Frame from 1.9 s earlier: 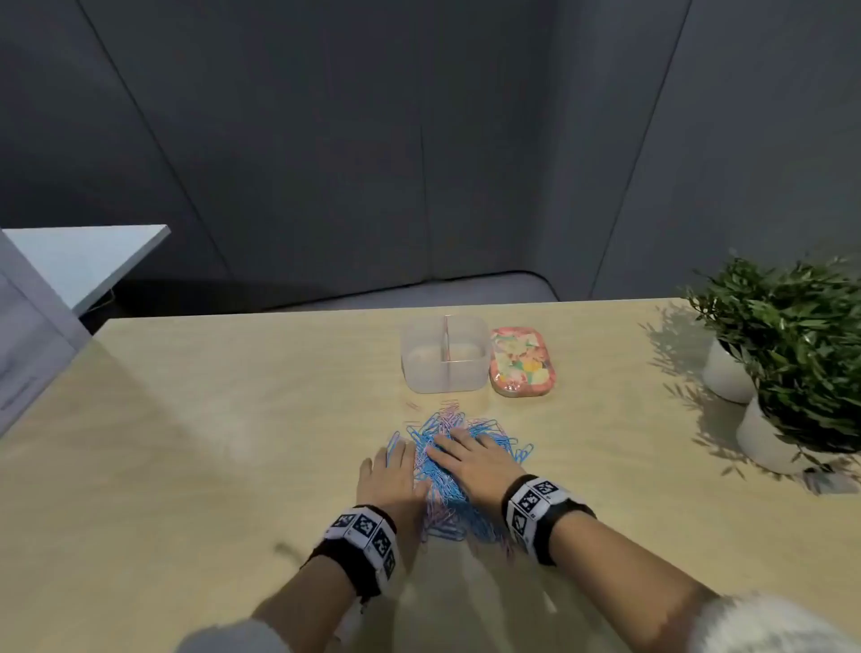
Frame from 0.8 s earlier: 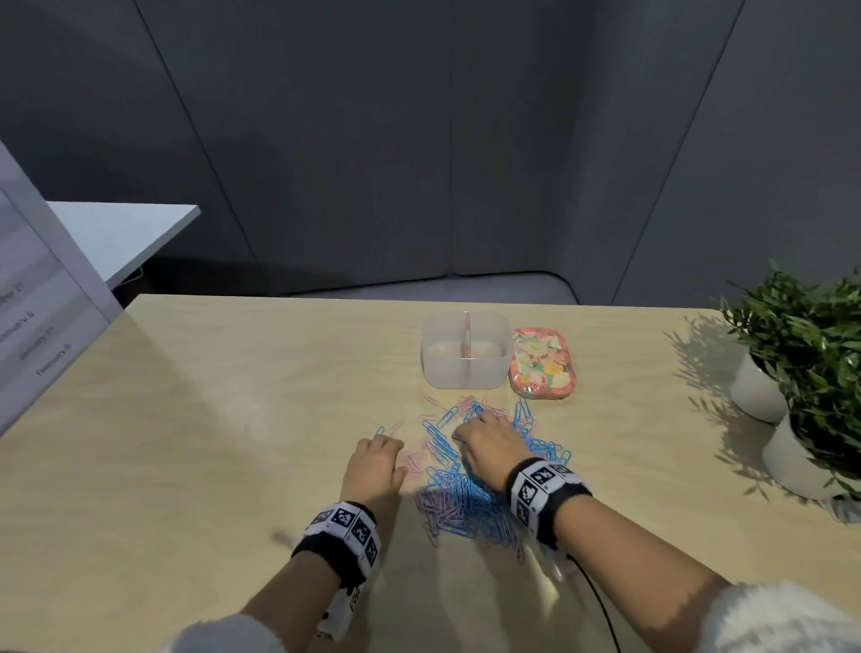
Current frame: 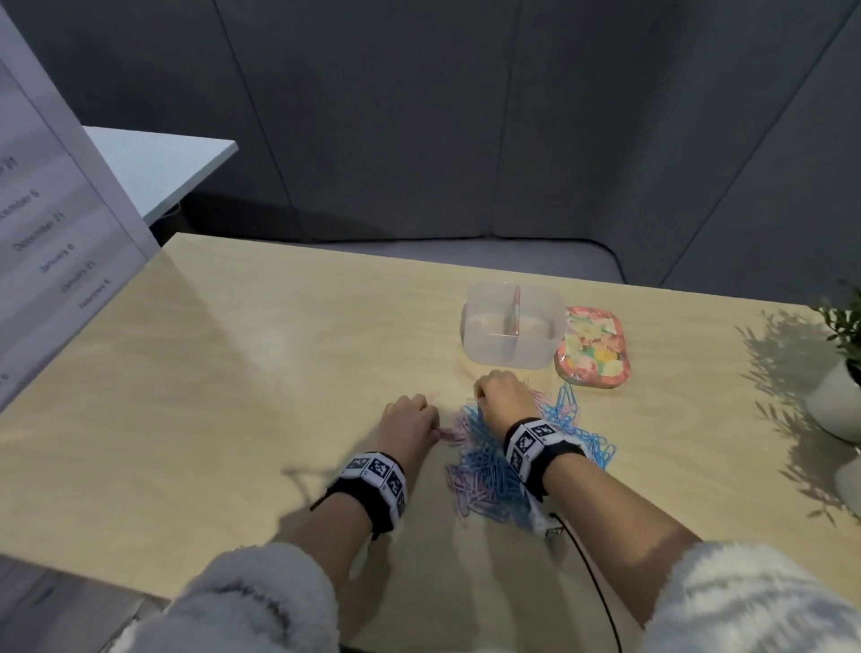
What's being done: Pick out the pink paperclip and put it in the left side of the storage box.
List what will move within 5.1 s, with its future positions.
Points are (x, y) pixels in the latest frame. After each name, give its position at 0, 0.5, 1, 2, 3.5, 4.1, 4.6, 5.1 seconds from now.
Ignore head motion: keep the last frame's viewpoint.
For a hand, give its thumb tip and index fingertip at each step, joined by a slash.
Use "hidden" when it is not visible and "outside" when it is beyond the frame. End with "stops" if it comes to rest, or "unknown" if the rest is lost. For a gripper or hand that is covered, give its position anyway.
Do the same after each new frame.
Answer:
small bunch of pink paperclips: hidden hidden (449, 438) (494, 312) (483, 324) stops
left hand: (439, 424)/(433, 418) (428, 439)/(423, 435) (439, 428)/(436, 423) (421, 383)/(423, 386) (459, 434)/(462, 429) (432, 437)/(426, 418) (429, 444)/(421, 424) (440, 427)/(434, 424)
right hand: (491, 394)/(483, 395) (440, 412)/(433, 409) (465, 459)/(468, 457) (503, 306)/(501, 312) (492, 430)/(488, 431) (478, 418)/(473, 421) (453, 416)/(446, 406) (456, 428)/(456, 428)

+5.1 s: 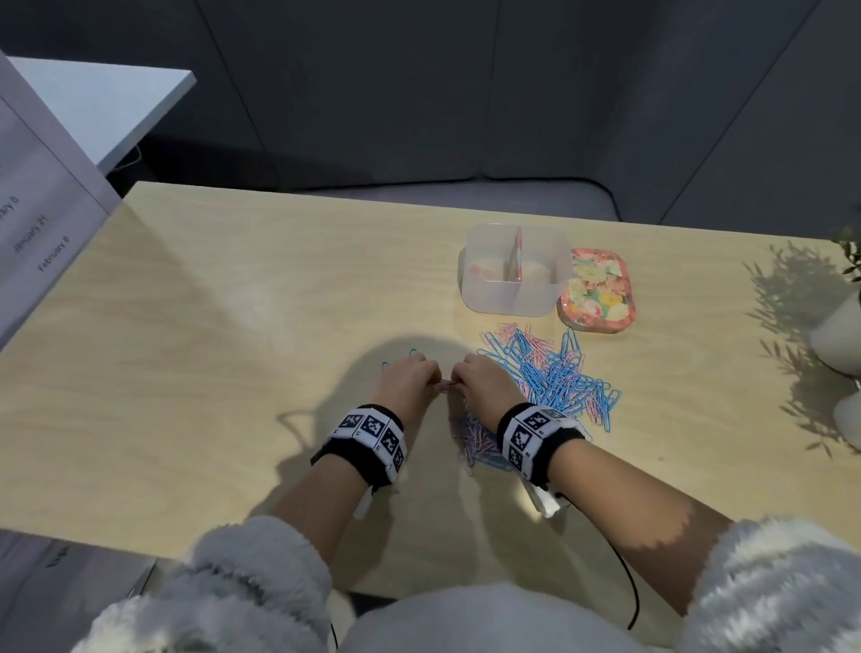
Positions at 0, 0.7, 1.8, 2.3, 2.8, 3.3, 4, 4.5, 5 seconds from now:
small bunch of pink paperclips: (447, 385) (490, 259) (486, 271) stops
left hand: (441, 381)/(435, 377) (444, 369)/(444, 368) (425, 394)/(421, 387) (461, 420)/(454, 385) (436, 413)/(427, 393) (395, 389)/(400, 386) (498, 452)/(488, 431) (462, 429)/(458, 408) (443, 426)/(438, 403)
right hand: (458, 380)/(457, 380) (500, 245)/(494, 253) (497, 389)/(485, 391) (472, 399)/(466, 397) (493, 436)/(495, 432) (487, 439)/(479, 437) (527, 419)/(520, 424) (505, 413)/(498, 413) (473, 386)/(463, 388)

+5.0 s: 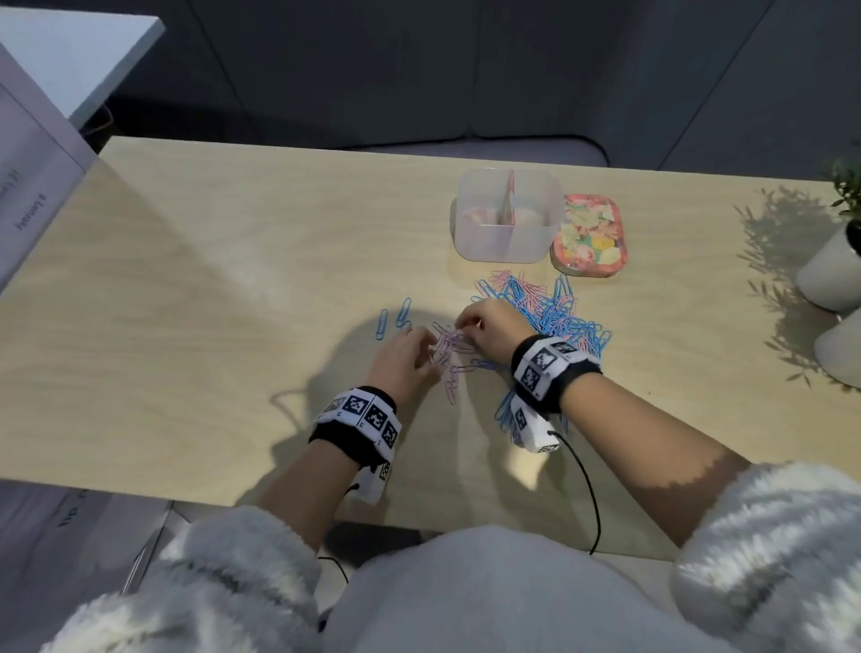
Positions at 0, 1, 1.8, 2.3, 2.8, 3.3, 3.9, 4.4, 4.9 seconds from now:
bunch of pink paperclips: (452, 347) (452, 347) (448, 343) (452, 347) (503, 226) (483, 214) stops
left hand: (440, 369)/(434, 348) (446, 372)/(440, 341) (447, 369)/(437, 324) (446, 358)/(452, 351) (446, 349)/(448, 343) (468, 243)/(478, 245) (481, 241)/(487, 244) (454, 354)/(440, 344) (449, 348)/(446, 348)
right hand: (468, 330)/(458, 333) (499, 322)/(498, 332) (448, 379)/(463, 339) (465, 348)/(463, 345) (497, 236)/(505, 234) (518, 205)/(504, 210) (497, 342)/(494, 343) (462, 365)/(464, 365) (492, 366)/(481, 361)

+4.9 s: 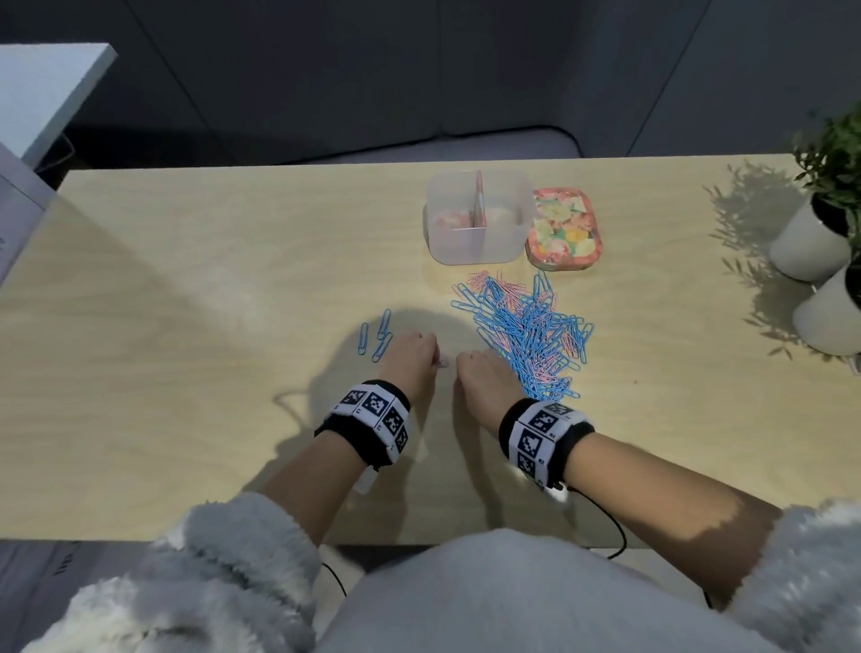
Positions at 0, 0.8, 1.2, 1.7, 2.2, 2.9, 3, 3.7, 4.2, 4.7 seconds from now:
left hand: (433, 357)/(430, 356) (436, 361)/(433, 360) (444, 251)/(452, 252) (457, 198)/(460, 212) (438, 372)/(431, 365) (458, 203)/(465, 199) (467, 216)/(472, 218) (425, 321)/(424, 323) (478, 284)/(482, 290) (459, 314)/(463, 312)
right hand: (477, 371)/(466, 366) (489, 236)/(474, 239) (497, 358)/(490, 359) (522, 339)/(506, 335) (495, 330)/(492, 330) (508, 328)/(494, 326) (521, 310)/(508, 305) (527, 309)/(516, 313) (515, 274)/(516, 277) (473, 204)/(467, 211)

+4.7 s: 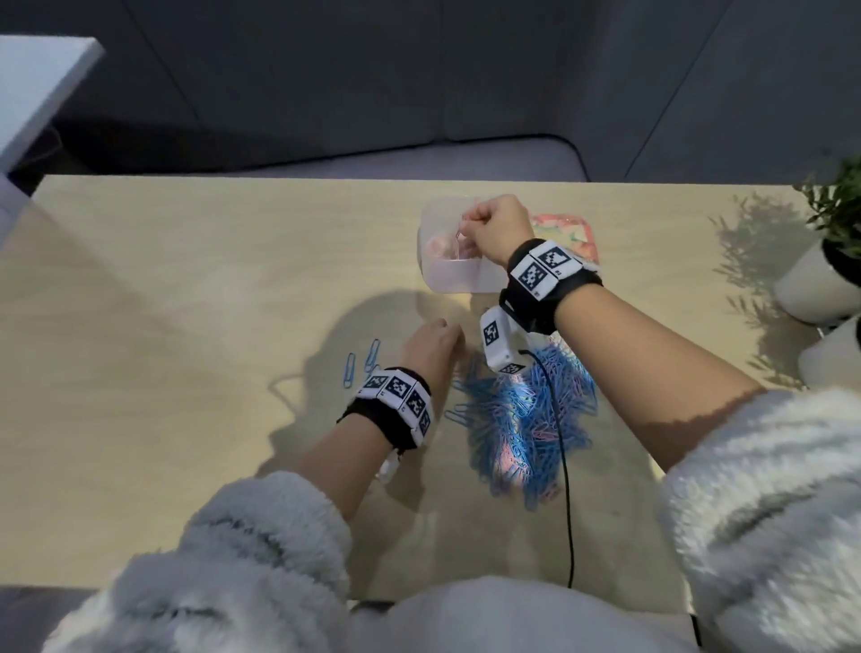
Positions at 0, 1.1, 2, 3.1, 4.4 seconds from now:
left hand: (451, 347)/(455, 343) (433, 328)/(422, 322) (436, 338)/(434, 330) (448, 354)/(446, 350) (450, 354)/(441, 357)
right hand: (469, 234)/(462, 241) (507, 312)/(507, 319) (491, 339)/(493, 339) (498, 347)/(496, 361) (482, 342)/(488, 345)

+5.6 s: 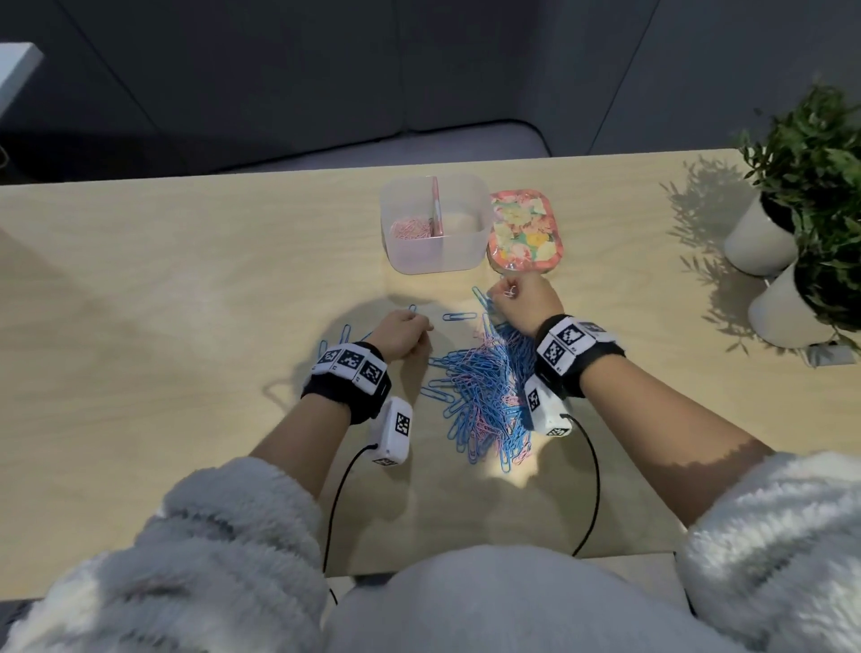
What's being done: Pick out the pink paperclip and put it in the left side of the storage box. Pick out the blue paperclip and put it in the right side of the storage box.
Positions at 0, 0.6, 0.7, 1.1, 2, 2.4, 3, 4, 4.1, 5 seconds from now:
pile of blue and pink paperclips: (490, 384) (490, 384) (490, 384) (490, 384) (490, 384) (490, 384) (519, 382) (533, 369) stops
left hand: (426, 325)/(424, 338) (480, 324)/(470, 321) (474, 324)/(469, 321) (448, 334)/(439, 341) (417, 222)/(412, 220) (418, 223)/(426, 216) (426, 392)/(425, 391) (412, 409)/(410, 397) (426, 406)/(427, 394) (451, 397)/(458, 397)
right hand: (496, 297)/(490, 303) (508, 325)/(505, 333) (488, 327)/(495, 334) (467, 334)/(478, 340) (477, 222)/(456, 218) (502, 347)/(485, 351) (478, 398)/(475, 384) (508, 397)/(496, 392) (521, 388)/(507, 383) (551, 403)/(551, 398)

